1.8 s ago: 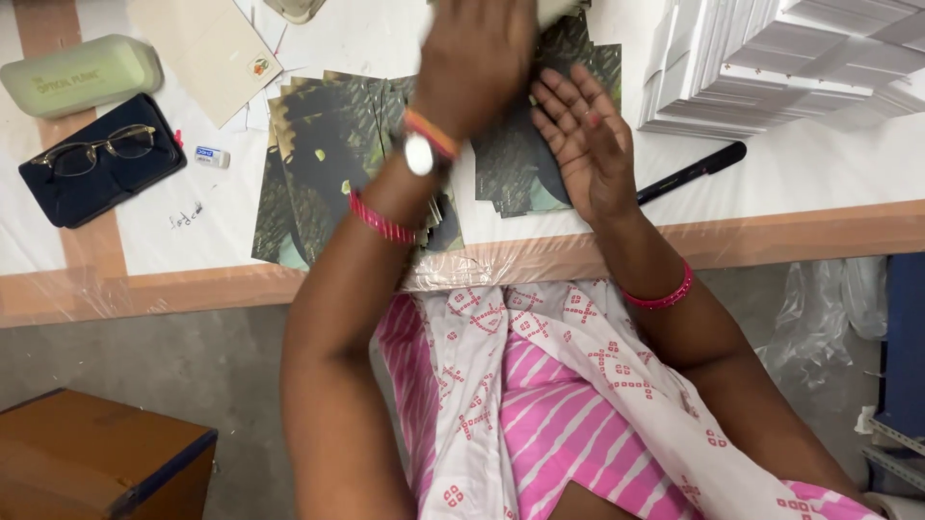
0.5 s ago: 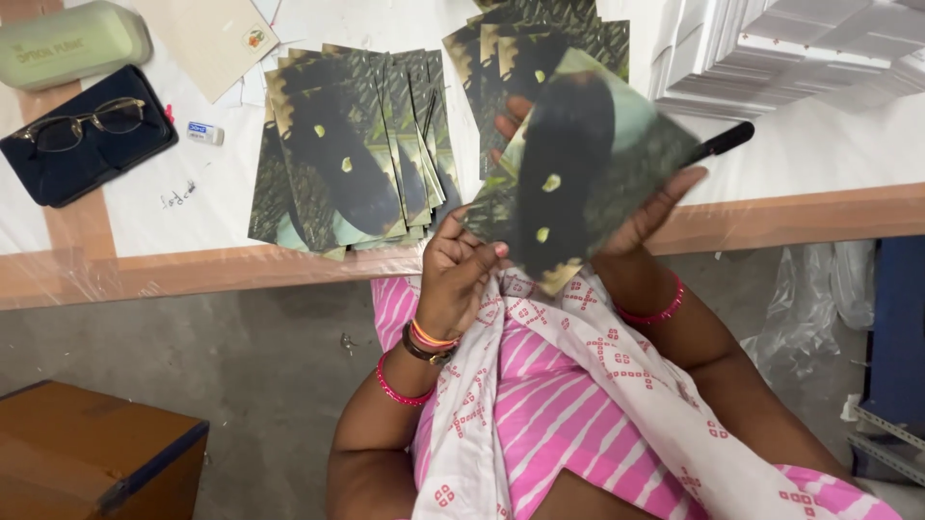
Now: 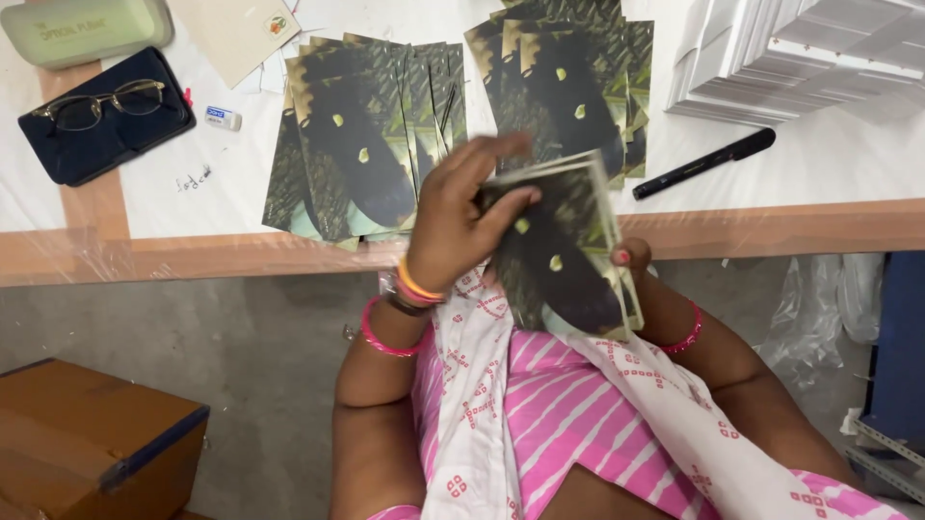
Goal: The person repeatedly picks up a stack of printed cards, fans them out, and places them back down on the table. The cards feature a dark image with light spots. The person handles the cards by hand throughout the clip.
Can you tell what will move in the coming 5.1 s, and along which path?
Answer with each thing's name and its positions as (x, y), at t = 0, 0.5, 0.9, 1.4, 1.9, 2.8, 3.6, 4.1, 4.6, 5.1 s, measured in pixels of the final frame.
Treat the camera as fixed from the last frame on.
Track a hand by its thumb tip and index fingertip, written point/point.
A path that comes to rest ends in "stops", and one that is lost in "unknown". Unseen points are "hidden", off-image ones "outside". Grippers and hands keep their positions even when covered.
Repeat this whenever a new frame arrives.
stack of dark printed cards: (559, 246) (597, 204) (586, 198) (585, 194) (584, 197) (591, 201) (639, 189) (637, 183) (629, 213) (625, 208)
dark printed postcard: hidden hidden hidden hidden hidden hidden (542, 162) (525, 180) (546, 199) (518, 191)
left hand: (534, 196)/(528, 141) (582, 299)/(509, 182) (569, 292)/(505, 181) (567, 305)/(509, 185) (561, 305)/(509, 187) (549, 304)/(515, 186) (544, 262)/(478, 167) (473, 206)/(477, 218) (537, 223)/(477, 197) (465, 187)/(468, 220)
right hand: (619, 252)/(511, 224) (614, 243)/(564, 152) (598, 223)/(555, 148) (582, 232)/(559, 148) (572, 242)/(555, 150) (585, 247)/(558, 148) (661, 215)/(579, 133) (658, 208)/(593, 131) (651, 236)/(600, 165) (655, 230)/(605, 168)

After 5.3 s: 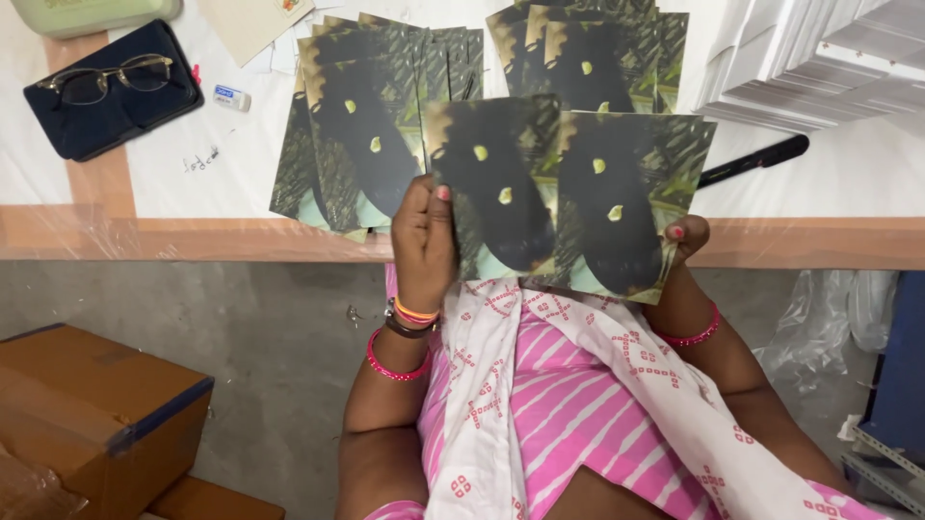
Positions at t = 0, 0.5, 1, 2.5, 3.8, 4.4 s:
stack of dark printed cards: (629, 205) (616, 203) (617, 203) (614, 202) (593, 186) (624, 189)
dark printed postcard: (494, 188) (443, 172) (441, 172) (361, 112) stops
left hand: (442, 187)/(451, 204) (383, 192)/(406, 201) (382, 190)/(398, 185) (472, 194)/(418, 155) (562, 292)/(511, 177) (532, 291)/(512, 187)
right hand: (679, 227)/(605, 151) (668, 226)/(580, 137) (667, 228)/(582, 136) (660, 226)/(571, 145) (603, 220)/(567, 131) (626, 218)/(573, 120)

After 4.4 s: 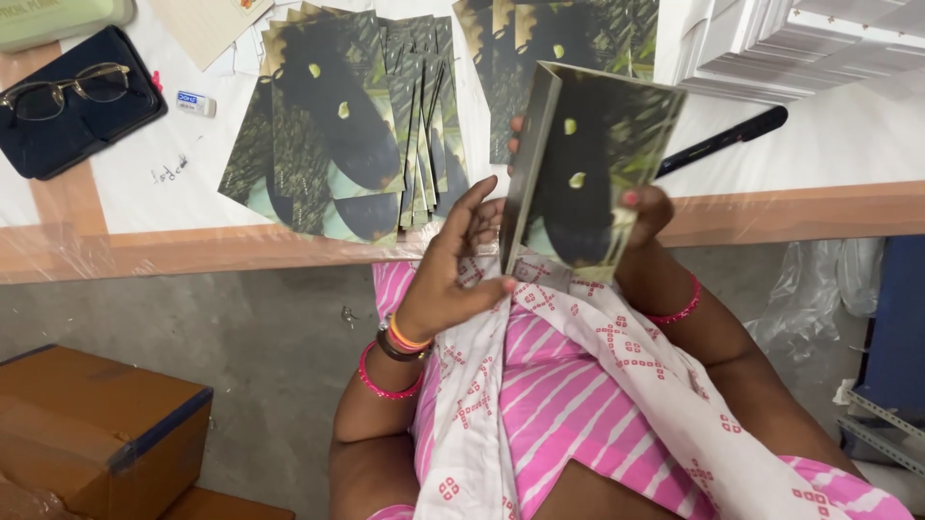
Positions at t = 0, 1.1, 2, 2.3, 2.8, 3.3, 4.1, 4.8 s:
stack of dark printed cards: (603, 173) (619, 178) (616, 191) (615, 185) (606, 185) (597, 186) (577, 180) (606, 185)
dark printed postcard: (530, 168) (468, 147) (515, 177) (493, 167) (456, 158) (421, 152) (337, 145) (337, 145)
left hand: (516, 285)/(490, 178) (411, 210)/(412, 184) (465, 208)/(443, 180) (423, 194)/(429, 185) (423, 216)/(408, 187) (376, 202)/(370, 179) (559, 276)/(465, 178) (529, 278)/(478, 171)
right hand: (606, 204)/(546, 104) (680, 188)/(577, 132) (642, 168)/(556, 108) (641, 173)/(548, 104) (651, 198)/(554, 118) (651, 205)/(553, 130) (610, 218)/(532, 123) (608, 222)/(541, 123)

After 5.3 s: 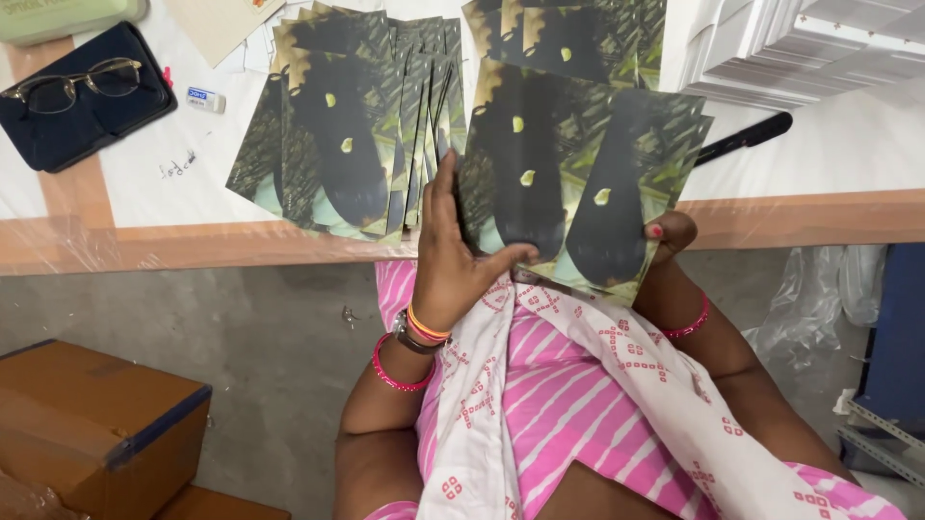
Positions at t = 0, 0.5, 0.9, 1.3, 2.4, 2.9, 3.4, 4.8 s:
stack of dark printed cards: (633, 195) (632, 180) (631, 182) (634, 189) (624, 218) (633, 172) (619, 173) (585, 158)
dark printed postcard: (532, 162) (518, 168) (531, 173) (528, 179) (540, 206) (540, 200) (462, 154) (328, 112)
left hand: (534, 255)/(446, 149) (473, 210)/(462, 184) (531, 249)/(453, 154) (523, 229)/(466, 188) (530, 217)/(465, 212) (445, 198)/(474, 190) (411, 211)/(404, 175) (570, 276)/(482, 157)
right hand: (652, 217)/(590, 170) (651, 210)/(599, 164) (650, 212)/(599, 156) (651, 214)/(601, 169) (647, 239)/(600, 190) (660, 208)/(612, 145) (678, 188)/(591, 134) (606, 188)/(550, 102)

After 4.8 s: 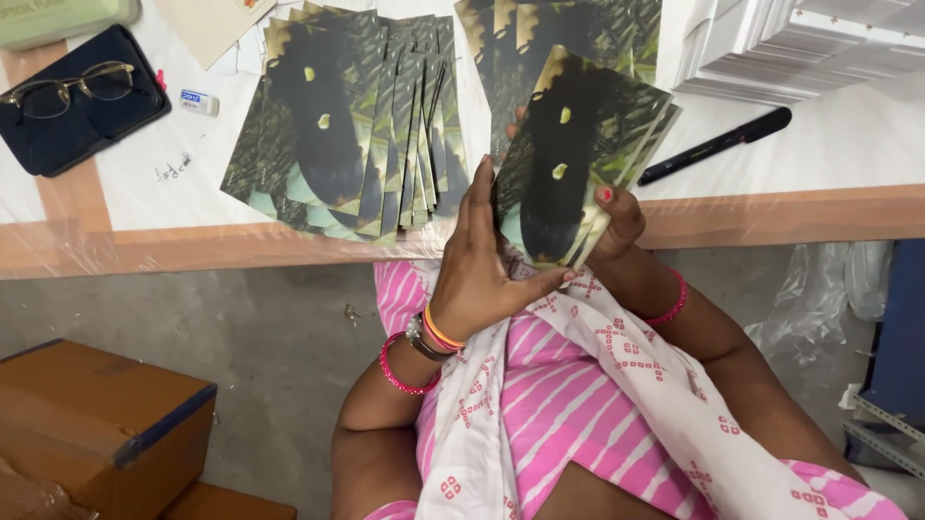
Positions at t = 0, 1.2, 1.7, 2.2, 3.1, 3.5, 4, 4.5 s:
stack of dark printed cards: (581, 159) (581, 169) (604, 174) (605, 176) (597, 175) (594, 180) (612, 188) (613, 212)
dark printed postcard: hidden hidden (530, 159) (543, 164) (455, 160) (421, 152) (543, 175) (548, 184)
left hand: (567, 277)/(478, 158) (550, 275)/(485, 149) (508, 267)/(475, 157) (535, 277)/(494, 168) (417, 226)/(422, 193) (398, 227)/(398, 196) (533, 269)/(498, 201) (469, 208)/(472, 205)
right hand: (602, 189)/(546, 102) (589, 220)/(543, 116) (631, 202)/(560, 100) (584, 219)/(537, 114) (636, 206)/(587, 152) (612, 223)/(617, 213) (622, 208)/(588, 176) (625, 227)/(611, 209)

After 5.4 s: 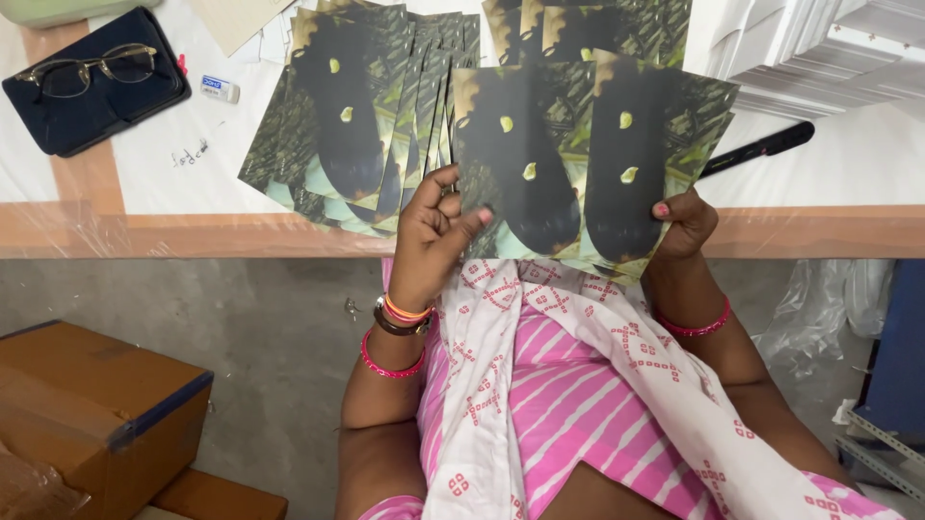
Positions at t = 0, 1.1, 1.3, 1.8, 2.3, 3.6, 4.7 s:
stack of dark printed cards: (647, 166) (646, 154) (626, 161) (589, 185) (588, 185) (612, 165) (685, 197)
dark printed postcard: (520, 162) (445, 307) (336, 137) (341, 128) stops
dark printed postcard: hidden hidden hidden hidden hidden (585, 143) (606, 65)
left hand: (481, 204)/(473, 170) (384, 249)/(382, 245) (295, 176)/(281, 155) (517, 214)/(494, 175) (497, 194)/(506, 207) (569, 255)/(507, 156) (568, 177)/(539, 88)
right hand: (665, 209)/(632, 154) (671, 198)/(646, 150) (652, 205)/(623, 159) (609, 221)/(586, 171) (613, 223)/(586, 175) (610, 208)/(614, 168) (697, 223)/(716, 167)

